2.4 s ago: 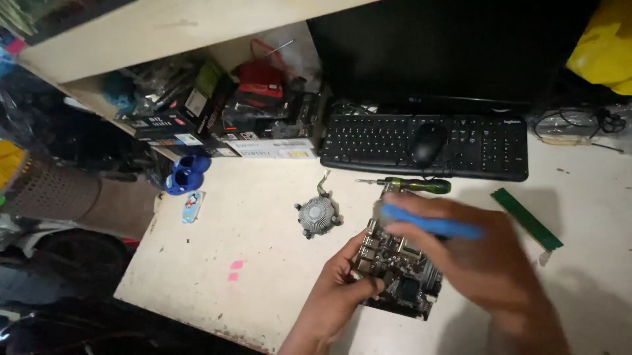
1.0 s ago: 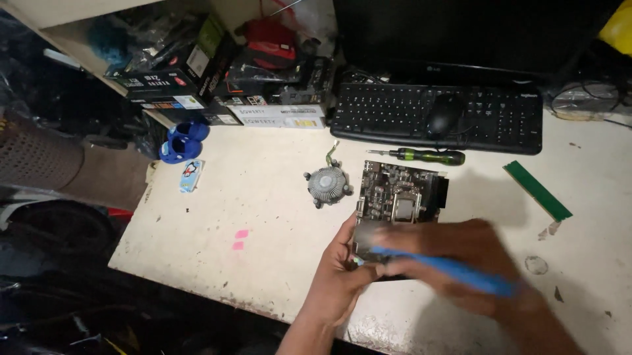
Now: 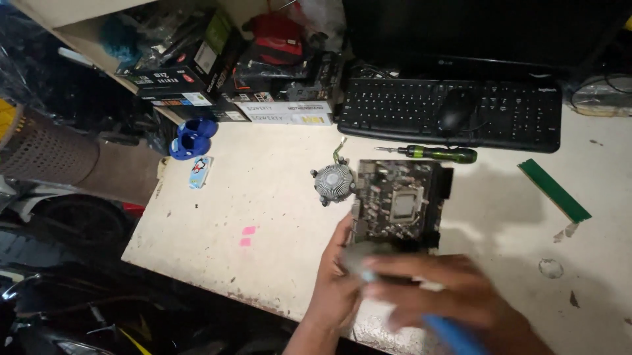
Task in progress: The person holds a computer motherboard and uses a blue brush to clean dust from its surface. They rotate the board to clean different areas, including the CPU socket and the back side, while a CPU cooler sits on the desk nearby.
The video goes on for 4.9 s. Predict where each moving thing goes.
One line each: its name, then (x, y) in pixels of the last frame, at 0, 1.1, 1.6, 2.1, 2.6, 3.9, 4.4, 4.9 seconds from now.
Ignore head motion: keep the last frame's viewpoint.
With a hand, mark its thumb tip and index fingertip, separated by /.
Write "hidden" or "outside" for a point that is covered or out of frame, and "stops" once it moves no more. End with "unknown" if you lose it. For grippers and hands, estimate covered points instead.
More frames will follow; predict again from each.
black computer motherboard: (399, 212) (379, 213) (335, 225) (329, 224) (319, 219) (216, 202) (208, 199) (333, 200)
blue-handled paintbrush: (420, 311) (489, 239) (524, 260) (452, 261) (504, 273) (575, 276) (323, 318) (581, 194)
left hand: (381, 276)/(364, 208) (399, 278)/(389, 256) (383, 279)/(369, 292) (377, 277)/(366, 262) (365, 274)/(355, 288) (290, 260)/(280, 256) (275, 261)/(270, 275) (349, 269)/(334, 242)
right hand: (398, 332)/(370, 296) (476, 218)/(459, 202) (518, 252)/(506, 232) (432, 257)/(417, 251) (481, 257)/(460, 239) (553, 260)/(535, 256) (302, 317)/(297, 309) (575, 199)/(572, 175)

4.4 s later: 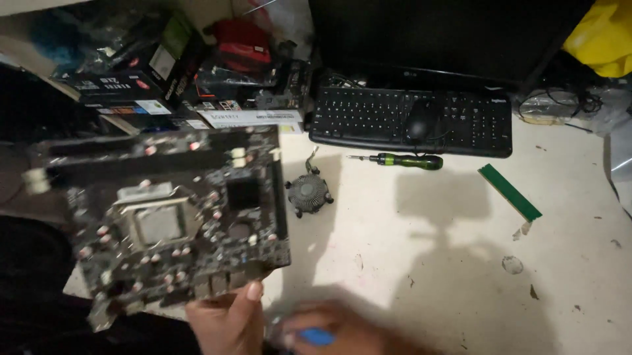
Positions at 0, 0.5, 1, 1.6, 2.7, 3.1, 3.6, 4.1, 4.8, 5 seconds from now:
black computer motherboard: (173, 219) (310, 210) (326, 221) (351, 239) (355, 259) (352, 236) (350, 237) (339, 238) (349, 261) (347, 261)
blue-handled paintbrush: (308, 335) (538, 191) (491, 255) (526, 223) (431, 286) (510, 275) (442, 332) (517, 313) (507, 278) (466, 306)
left hand: (254, 282)/(248, 297) (332, 280)/(313, 253) (345, 301)/(335, 306) (338, 312)/(314, 286) (276, 317)/(361, 276) (322, 293)/(336, 258) (336, 303)/(353, 262) (342, 305)/(347, 251) (333, 331)/(341, 308) (324, 325)/(343, 300)
right hand: (286, 338)/(279, 328) (533, 196)/(528, 174) (465, 257)/(452, 221) (539, 216)/(510, 201) (415, 256)/(418, 248) (523, 276)/(488, 249) (419, 325)/(401, 300) (503, 303)/(515, 269) (459, 281)/(446, 279) (431, 301)/(428, 294)

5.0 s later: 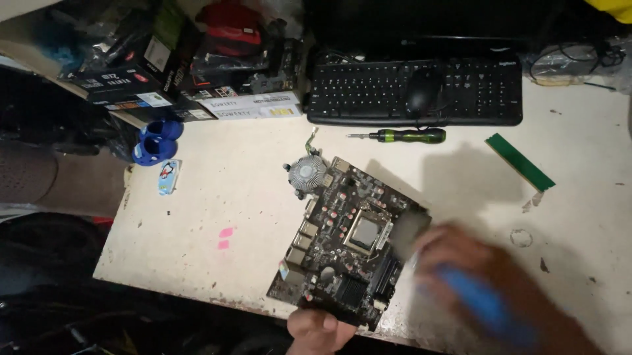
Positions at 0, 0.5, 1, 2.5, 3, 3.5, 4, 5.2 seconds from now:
black computer motherboard: (349, 244) (347, 241) (346, 238) (340, 115) (331, 118) (316, 123) (317, 125) (301, 121)
blue-handled paintbrush: (459, 284) (477, 274) (475, 267) (485, 120) (452, 151) (434, 166) (444, 173) (458, 181)
left hand: (327, 307)/(345, 282) (313, 304)/(327, 310) (322, 302)/(336, 259) (337, 196)/(328, 200) (320, 173)/(325, 173) (321, 165)/(328, 147) (322, 170)/(338, 141) (292, 199)/(312, 187)
right hand: (423, 280)/(420, 273) (429, 267)/(430, 270) (429, 272)/(422, 267) (416, 110)/(429, 84) (426, 131)/(406, 120) (394, 152)/(376, 144) (410, 167)/(383, 151) (414, 164)/(395, 153)

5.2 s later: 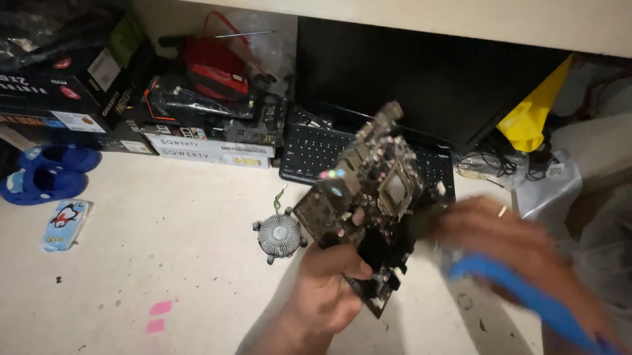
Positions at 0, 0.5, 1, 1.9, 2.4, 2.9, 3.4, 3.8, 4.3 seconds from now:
black computer motherboard: (367, 207) (358, 199) (366, 195) (315, 194) (296, 184) (306, 179) (341, 176) (330, 176) (355, 215)
blue-handled paintbrush: (504, 278) (560, 191) (536, 168) (435, 289) (449, 270) (482, 284) (504, 294) (500, 298) (484, 298)
left hand: (371, 296)/(371, 277) (375, 263)/(367, 260) (352, 259)/(346, 257) (344, 241)/(342, 217) (332, 245)/(318, 212) (329, 243)/(322, 224) (357, 279)/(331, 213) (345, 259)/(323, 193) (337, 290)/(361, 246)
right hand: (454, 255)/(434, 242) (498, 190)/(513, 160) (491, 178)/(485, 157) (401, 254)/(379, 238) (423, 247)/(412, 233) (411, 261)/(409, 242) (432, 289)/(431, 264) (426, 285)/(428, 254) (456, 291)/(424, 282)

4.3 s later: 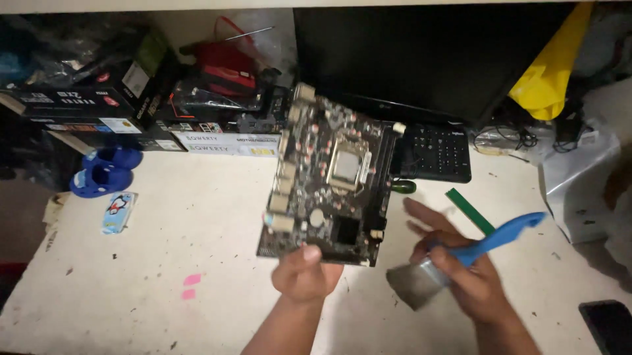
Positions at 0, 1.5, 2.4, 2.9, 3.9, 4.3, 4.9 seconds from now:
black computer motherboard: (329, 179) (313, 257) (298, 270) (296, 271) (281, 238) (280, 239) (292, 243)
blue-handled paintbrush: (464, 256) (493, 270) (446, 275) (442, 275) (412, 314) (406, 315) (433, 281)
left hand: (315, 246)/(334, 208) (363, 321)/(353, 308) (349, 321)/(340, 330) (343, 327)/(336, 338) (312, 300)/(286, 310) (304, 305)/(273, 322) (308, 313)/(291, 275)
right hand: (434, 250)/(409, 245) (471, 248)/(445, 233) (418, 270)/(410, 271) (412, 267)/(400, 267) (382, 320)/(370, 317) (373, 324)/(363, 322) (404, 273)/(398, 263)

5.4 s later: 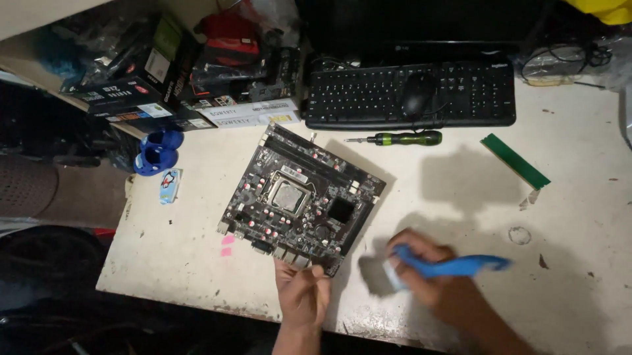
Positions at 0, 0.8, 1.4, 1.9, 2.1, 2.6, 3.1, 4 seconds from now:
black computer motherboard: (303, 202) (371, 224) (399, 217) (402, 225) (399, 213) (389, 189) (383, 196) (373, 188)
blue-handled paintbrush: (427, 268) (455, 206) (573, 186) (552, 231) (522, 222) (536, 199) (515, 172) (426, 122)
left hand: (322, 270)/(292, 225) (344, 282)/(346, 223) (362, 257)/(360, 194) (363, 257)/(371, 198) (365, 245)/(361, 186) (348, 208)/(352, 169) (340, 217)/(341, 178) (338, 214)/(351, 160)
right hand: (395, 264)/(389, 265) (415, 201)/(421, 201) (535, 162)/(542, 150) (508, 208)/(514, 195) (478, 203)/(488, 186) (489, 175)/(502, 161) (474, 153)/(490, 131) (386, 135)/(386, 119)

